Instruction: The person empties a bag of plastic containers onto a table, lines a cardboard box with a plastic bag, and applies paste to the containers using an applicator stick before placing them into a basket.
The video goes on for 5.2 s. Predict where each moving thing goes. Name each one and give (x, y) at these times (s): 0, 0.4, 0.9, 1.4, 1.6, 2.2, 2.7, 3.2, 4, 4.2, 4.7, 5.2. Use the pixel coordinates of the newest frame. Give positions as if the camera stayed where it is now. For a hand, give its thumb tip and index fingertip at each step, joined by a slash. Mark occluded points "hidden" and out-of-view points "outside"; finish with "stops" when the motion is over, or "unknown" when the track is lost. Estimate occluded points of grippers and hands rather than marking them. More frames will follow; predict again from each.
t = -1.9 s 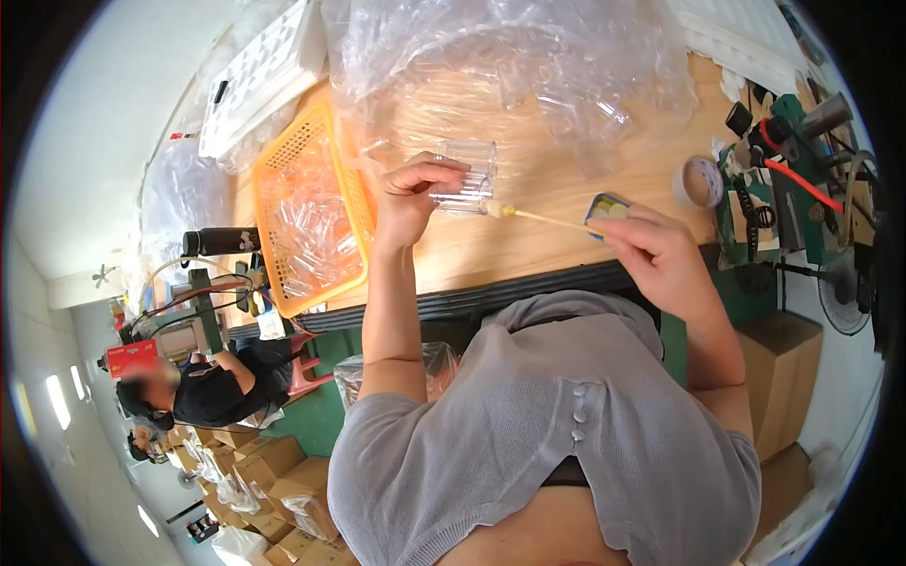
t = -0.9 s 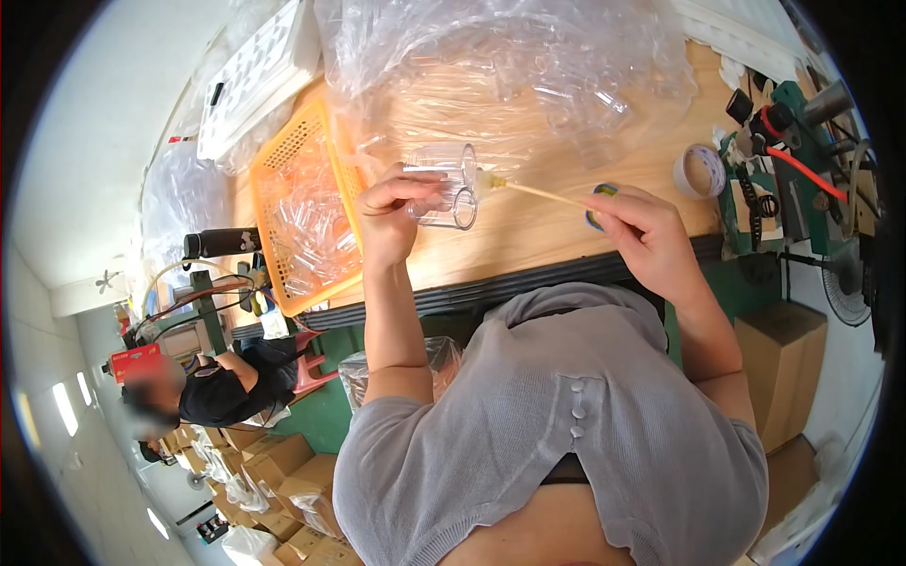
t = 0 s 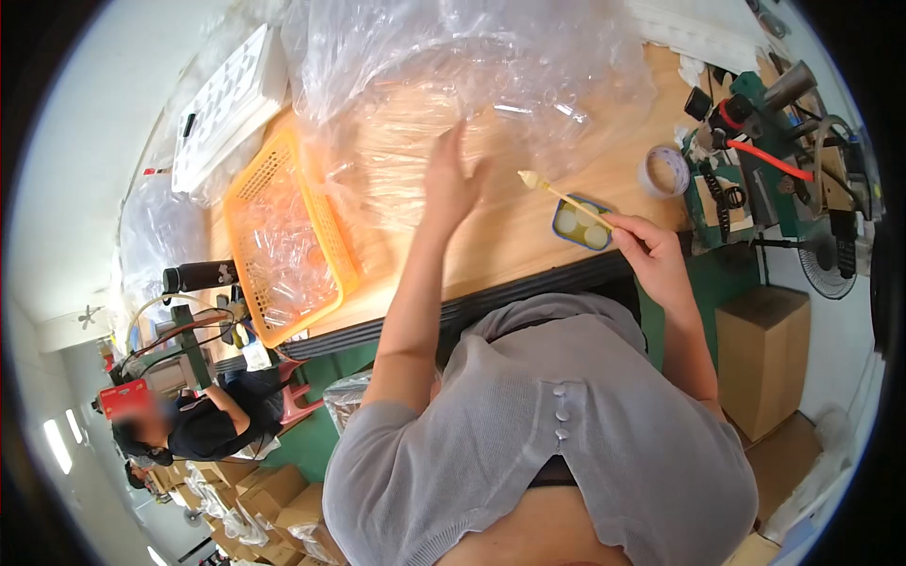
wooden applicator stick: (569, 200) (598, 200) (602, 190) (620, 212) (608, 200) (619, 229) (591, 196) (523, 219) (492, 225) (511, 221) (551, 212) (542, 179)
clear plastic container: hidden (489, 129) (459, 162) (462, 186) (459, 180) (473, 175) (490, 169) (457, 215) (328, 216) hidden hidden hidden
left hand: (485, 155)/(463, 125) (502, 139)/(488, 113) (464, 176)/(455, 148) (442, 205)/(454, 185) (444, 198)/(439, 171) (508, 154)/(490, 122) (493, 175)/(492, 144) (455, 215)/(463, 186) (328, 228)/(325, 202) (298, 229)/(258, 217) (482, 93)/(429, 87) (457, 190)/(448, 126)
right hand: (618, 233)/(607, 220) (638, 237)/(631, 224) (641, 228)/(635, 213) (644, 231)/(636, 218) (641, 234)/(632, 222) (645, 275)/(639, 255) (640, 238)/(631, 218) (588, 236)/(576, 220) (560, 249)/(545, 233) (578, 241)/(564, 226) (609, 242)/(596, 225) (607, 210)/(594, 193)

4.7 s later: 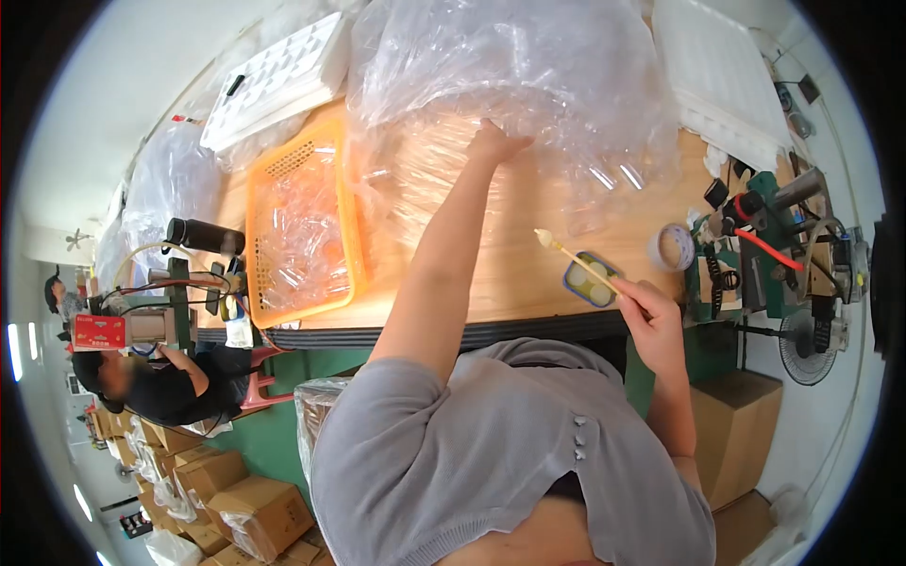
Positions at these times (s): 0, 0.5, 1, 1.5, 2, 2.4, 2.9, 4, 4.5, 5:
wooden applicator stick: (579, 262) (579, 231) (559, 233) (509, 257) (527, 249) (566, 247) (607, 249) (595, 244) (559, 249) (562, 252)
clear plastic container: hidden (497, 212) (488, 232) (465, 205) hidden hidden hidden hidden hidden hidden
clear plastic container: hidden hidden hidden hidden hidden hidden (533, 141) (518, 204) (496, 221) (319, 216)
left hand: (530, 141)/(481, 122) (497, 224)/(510, 164) (489, 237)/(492, 174) (427, 191)/(455, 169) (318, 215)/(268, 211) (540, 182)/(540, 155) (555, 192)/(550, 154) (510, 208)/(529, 190) (480, 225)/(503, 202) (334, 219)/(322, 193)
right hand: (623, 297)/(615, 281) (627, 270)/(619, 253) (605, 268)/(595, 249) (564, 286)/(553, 268) (573, 278)/(563, 263) (607, 288)/(600, 269) (637, 292)/(632, 276) (632, 283)/(626, 267) (611, 282)/(603, 265) (607, 284)/(599, 268)

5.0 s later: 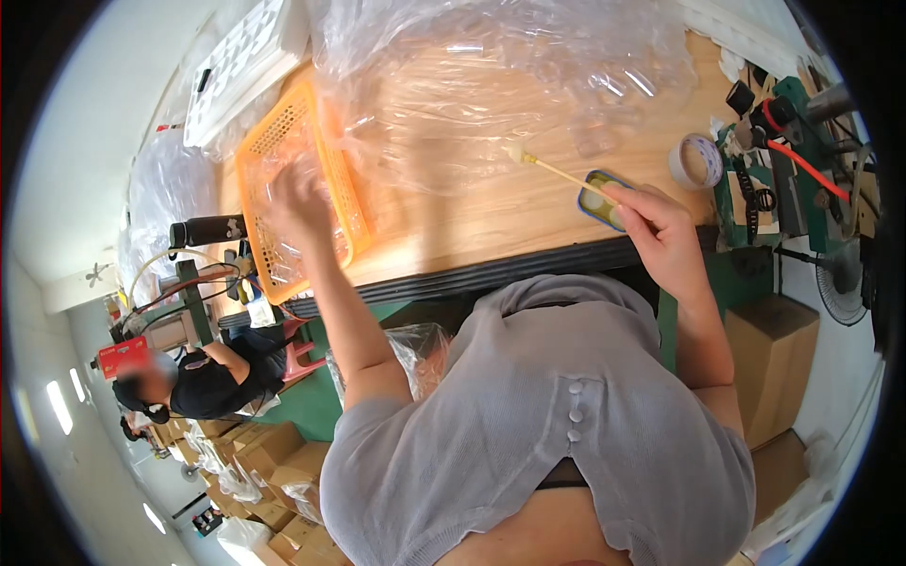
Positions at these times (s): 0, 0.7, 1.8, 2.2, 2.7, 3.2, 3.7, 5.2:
wooden applicator stick: (562, 174) (638, 177) (677, 186) (685, 189) (591, 163) (516, 202) (652, 173) (651, 189)
clear plastic container: hidden hidden (561, 104) (540, 114) (504, 153) (427, 177) (345, 157) hidden
left hand: (315, 183)/(294, 161) (550, 89)/(546, 63) (570, 123)/(568, 110) (538, 97)/(538, 92) (493, 138)/(492, 120) (417, 160)/(407, 144) (354, 147)/(337, 138) (518, 125)/(529, 117)
right hand: (623, 209)/(610, 190) (675, 224)/(670, 204) (704, 237)/(701, 221) (709, 239)/(706, 222) (645, 203)/(634, 184) (589, 217)/(572, 203) (686, 216)/(681, 198) (688, 231)/(681, 212)

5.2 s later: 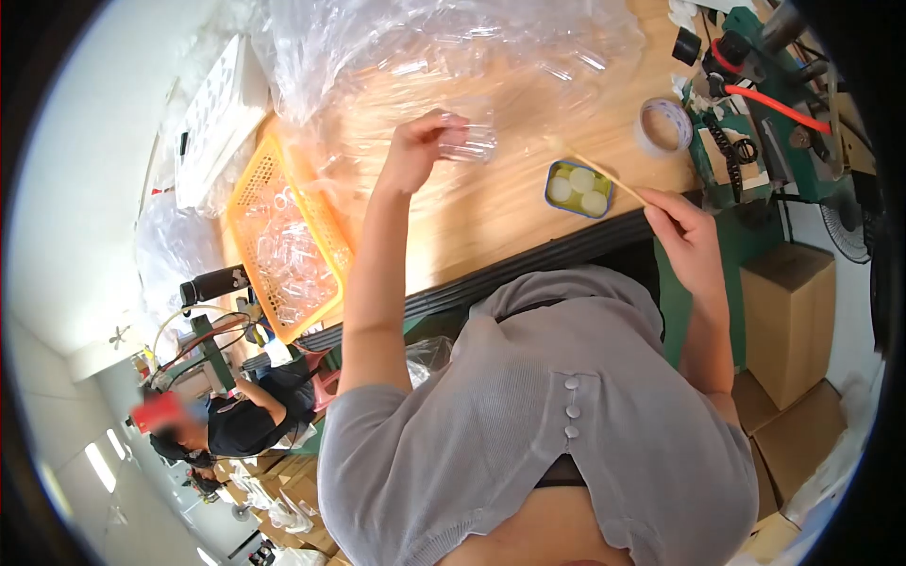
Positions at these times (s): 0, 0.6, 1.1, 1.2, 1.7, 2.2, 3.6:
wooden applicator stick: (602, 173) (519, 175) (517, 181) (506, 193) (469, 187) (605, 194) (619, 66)
clear plastic container: (466, 133) (432, 175) (413, 179) (415, 182) (384, 204) hidden hidden
left hand: (461, 138)/(468, 127) (426, 187)/(426, 172) (407, 188)/(405, 177) (406, 191)/(404, 180) (382, 215)/(374, 203) (256, 245)/(251, 232) outside
right hand: (651, 209)/(640, 191) (594, 202)/(575, 183) (587, 204)/(570, 186) (576, 209)/(556, 193) (545, 202)/(527, 188) (655, 213)/(645, 199) (563, 69)/(562, 82)

